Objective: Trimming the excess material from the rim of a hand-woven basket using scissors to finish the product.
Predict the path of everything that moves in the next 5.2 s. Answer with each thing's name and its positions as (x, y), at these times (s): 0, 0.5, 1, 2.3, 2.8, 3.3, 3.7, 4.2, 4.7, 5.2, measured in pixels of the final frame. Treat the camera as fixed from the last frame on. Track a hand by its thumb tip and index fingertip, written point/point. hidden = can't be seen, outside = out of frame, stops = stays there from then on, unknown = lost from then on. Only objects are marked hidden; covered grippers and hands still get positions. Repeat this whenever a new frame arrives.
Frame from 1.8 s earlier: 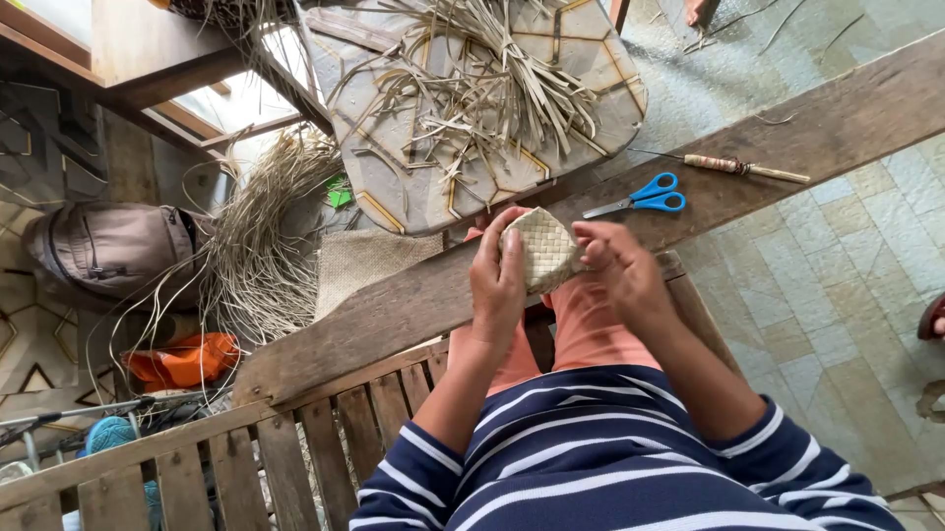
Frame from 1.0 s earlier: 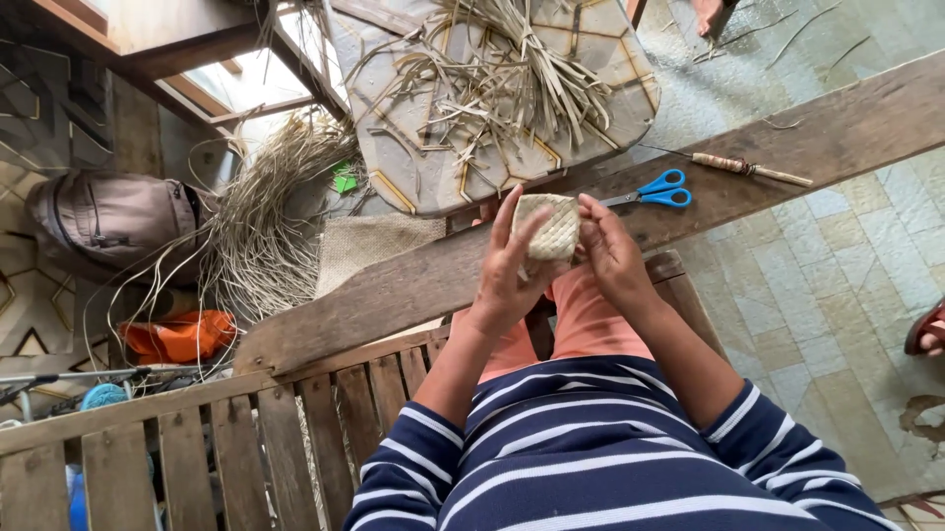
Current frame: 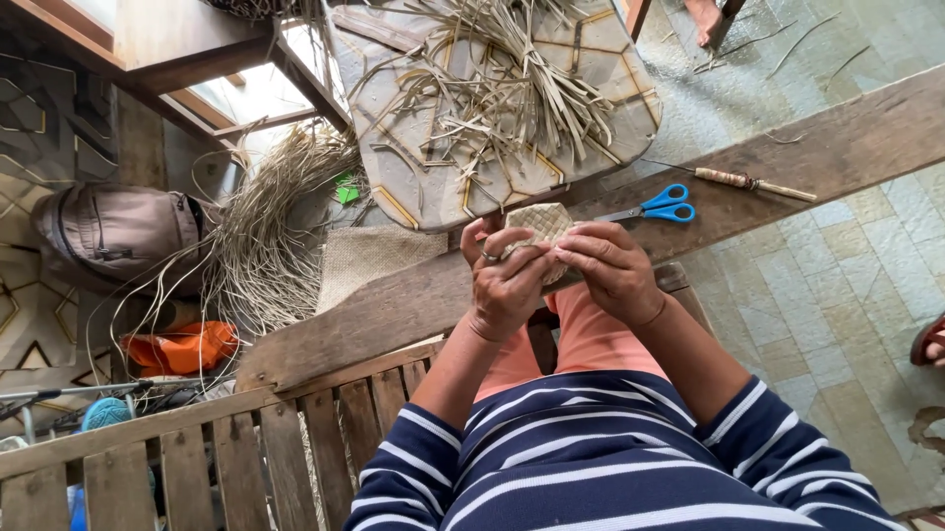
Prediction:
small woven cylindrical basket: (540, 233) (549, 245) (555, 258) (543, 243) (537, 232) (536, 244) (535, 253) (532, 259) (517, 231) (555, 223)
left hand: (561, 258)/(559, 260) (552, 248)/(530, 192) (552, 227)/(543, 212) (564, 281)/(553, 242) (563, 261)/(551, 263) (530, 246)/(511, 202) (540, 227)/(534, 206) (538, 228)/(534, 212) (464, 196)/(461, 191) (483, 232)/(490, 199)
right hand: (569, 258)/(553, 256) (587, 237)/(578, 228) (554, 224)/(557, 213) (559, 200)/(555, 195) (571, 247)/(552, 251) (557, 240)/(562, 214) (553, 219)/(549, 208) (541, 224)/(539, 219) (564, 280)/(563, 196) (582, 254)/(611, 190)

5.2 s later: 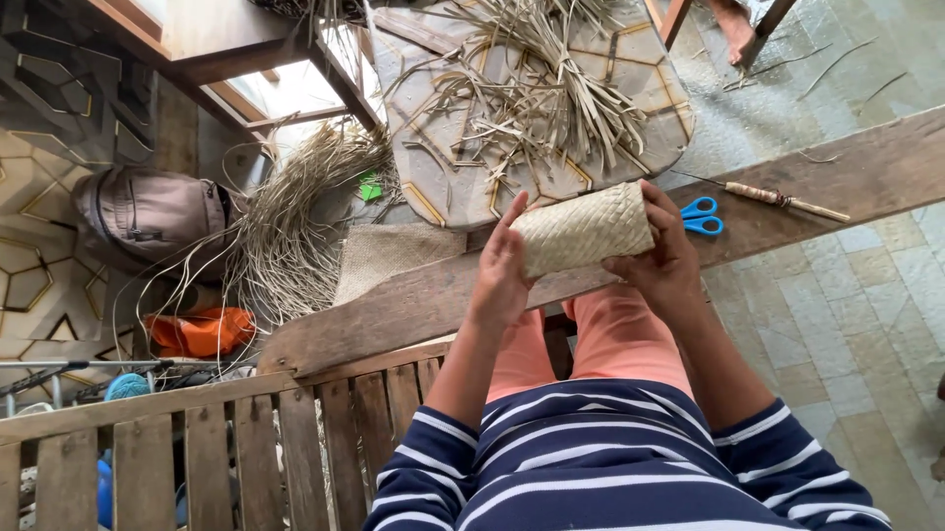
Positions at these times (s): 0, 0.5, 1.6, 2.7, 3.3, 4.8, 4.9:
small woven cylindrical basket: (583, 230) (575, 258) (581, 256) (576, 250) (591, 266) (564, 252) (567, 254)
left hand: (511, 234)/(519, 202) (578, 295)/(554, 232) (588, 285)/(548, 233) (551, 263)/(546, 228) (578, 317)/(572, 238) (508, 252)/(482, 231) (516, 255)/(492, 233)
right hand: (608, 262)/(642, 200) (594, 287)/(619, 200) (604, 235)/(604, 228) (583, 278)/(612, 198) (600, 266)/(619, 244) (605, 278)/(639, 222) (595, 279)/(612, 245)

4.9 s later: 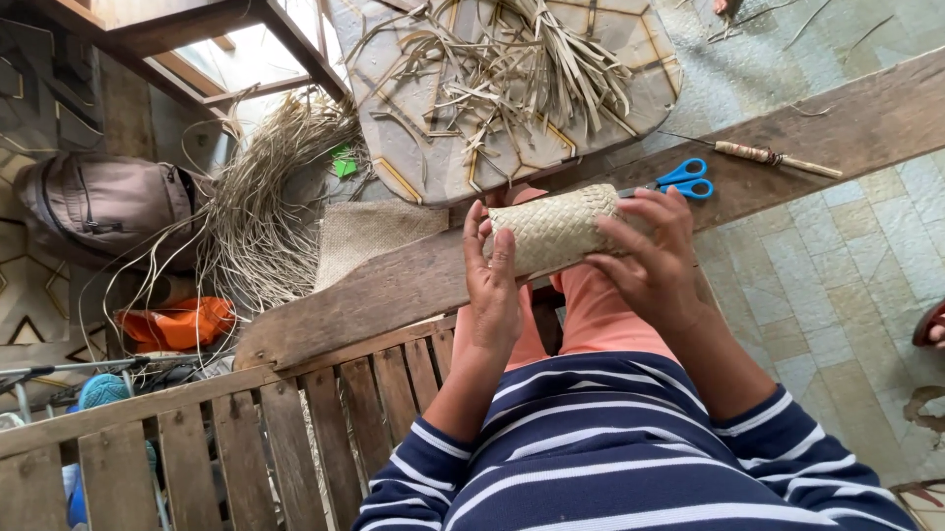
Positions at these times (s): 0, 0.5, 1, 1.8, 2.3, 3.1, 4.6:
small woven cylindrical basket: (552, 230) (565, 237) (560, 229) (567, 226) (576, 233) (588, 230) (584, 230)
left hand: (499, 234)/(472, 210) (530, 241)/(501, 212) (525, 241)/(492, 212) (528, 254)/(491, 215) (585, 299)/(523, 223) (582, 288)/(503, 221) (561, 279)/(492, 208)
right hand: (583, 256)/(600, 220) (587, 235)/(593, 230) (562, 263)/(563, 237) (588, 244)/(586, 242) (571, 283)/(577, 271) (652, 240)/(664, 205) (606, 269)/(625, 257)

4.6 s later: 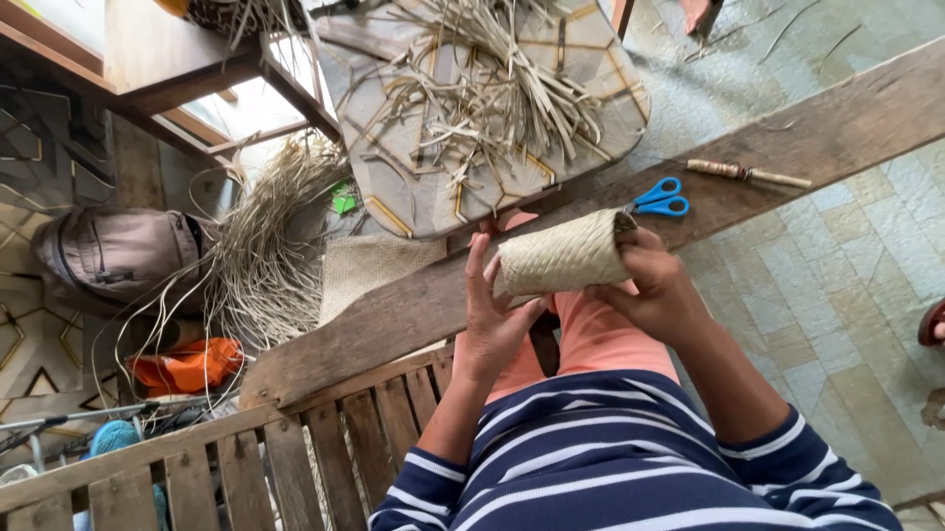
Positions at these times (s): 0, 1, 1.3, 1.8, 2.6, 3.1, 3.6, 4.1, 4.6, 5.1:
small woven cylindrical basket: (563, 254) (545, 239) (548, 244) (548, 251) (537, 259) stops
left hand: (544, 301)/(474, 238) (569, 283)/(516, 219) (577, 286)/(520, 212) (536, 293)/(489, 209) (579, 281)/(488, 217) (577, 288)/(494, 217) (568, 305)/(486, 217) (573, 285)/(513, 211) (564, 291)/(518, 222) (556, 291)/(517, 223)
right hand: (586, 290)/(603, 278) (553, 251)/(554, 196) (557, 257)/(553, 203) (598, 243)/(584, 191) (609, 237)/(584, 189) (581, 243)/(568, 224) (563, 268)/(562, 249) (548, 272)/(552, 267) (544, 273)/(554, 270) (540, 280)/(552, 282)

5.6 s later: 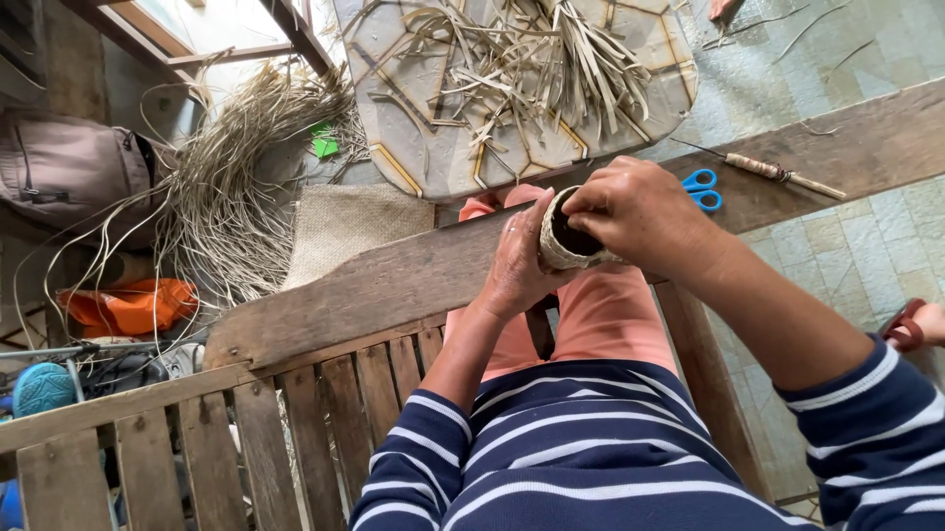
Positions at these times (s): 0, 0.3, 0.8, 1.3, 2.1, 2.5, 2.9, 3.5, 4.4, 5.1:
small woven cylindrical basket: (567, 233) (566, 232) (552, 241) (515, 223) (519, 229) (543, 234) (465, 279) (561, 295) (558, 320) (530, 263)
blue-handled scissors: (691, 192) (691, 192) (691, 192) (675, 194) (671, 194) (672, 182) (563, 169) (660, 338) (628, 332) (641, 324)
left hand: (580, 271)/(551, 190) (584, 271)/(549, 197) (580, 309)/(537, 199) (538, 262)/(485, 187) (543, 275)/(496, 195) (557, 288)/(533, 205) (487, 332)/(465, 259) (545, 348)/(555, 256) (543, 367)/(555, 281) (537, 305)/(502, 229)
right hand: (571, 218)/(574, 212) (560, 224)/(565, 223) (569, 250)/(581, 251) (719, 177)/(702, 167) (711, 199)/(685, 178) (724, 197)/(686, 166) (600, 194)/(579, 165) (721, 352)/(654, 322) (661, 346)/(637, 322) (679, 336)/(655, 313)

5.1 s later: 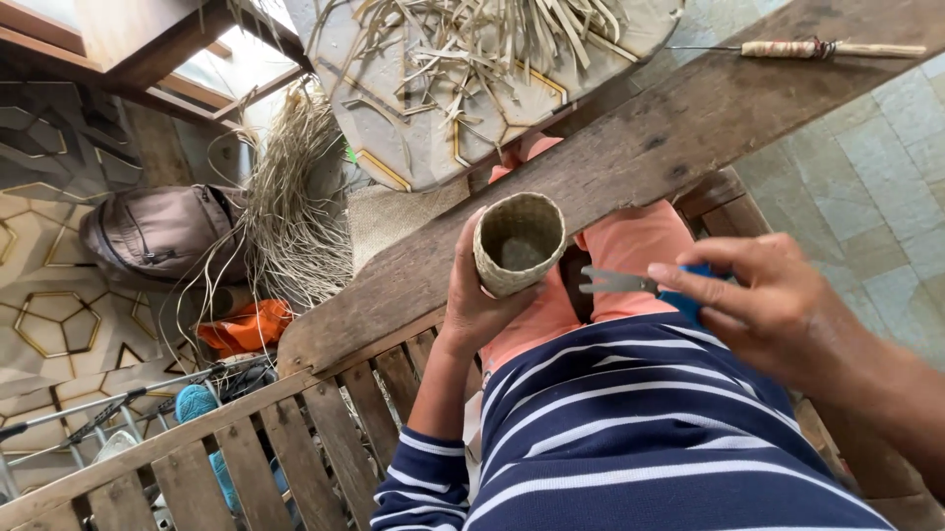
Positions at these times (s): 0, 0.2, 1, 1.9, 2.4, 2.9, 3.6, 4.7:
small woven cylindrical basket: (518, 243) (535, 253) (544, 261) (526, 271) (536, 278) (541, 278) stops
blue-handled scissors: (657, 285) (653, 285) (635, 275) (669, 221) (625, 260) (625, 261) (624, 256) (665, 267)
left hand: (538, 284)/(478, 217) (554, 295)/(498, 220) (560, 307)/(517, 226) (535, 311)/(523, 241) (539, 316)/(537, 248) (547, 316)/(532, 246) (555, 304)/(530, 246) (557, 304)/(497, 245)
right hand: (701, 292)/(658, 275) (688, 283)/(651, 281) (684, 269)/(638, 269) (687, 258)/(677, 206) (657, 285)/(629, 251) (661, 275)/(624, 255) (662, 271)/(624, 249) (707, 310)/(665, 253)

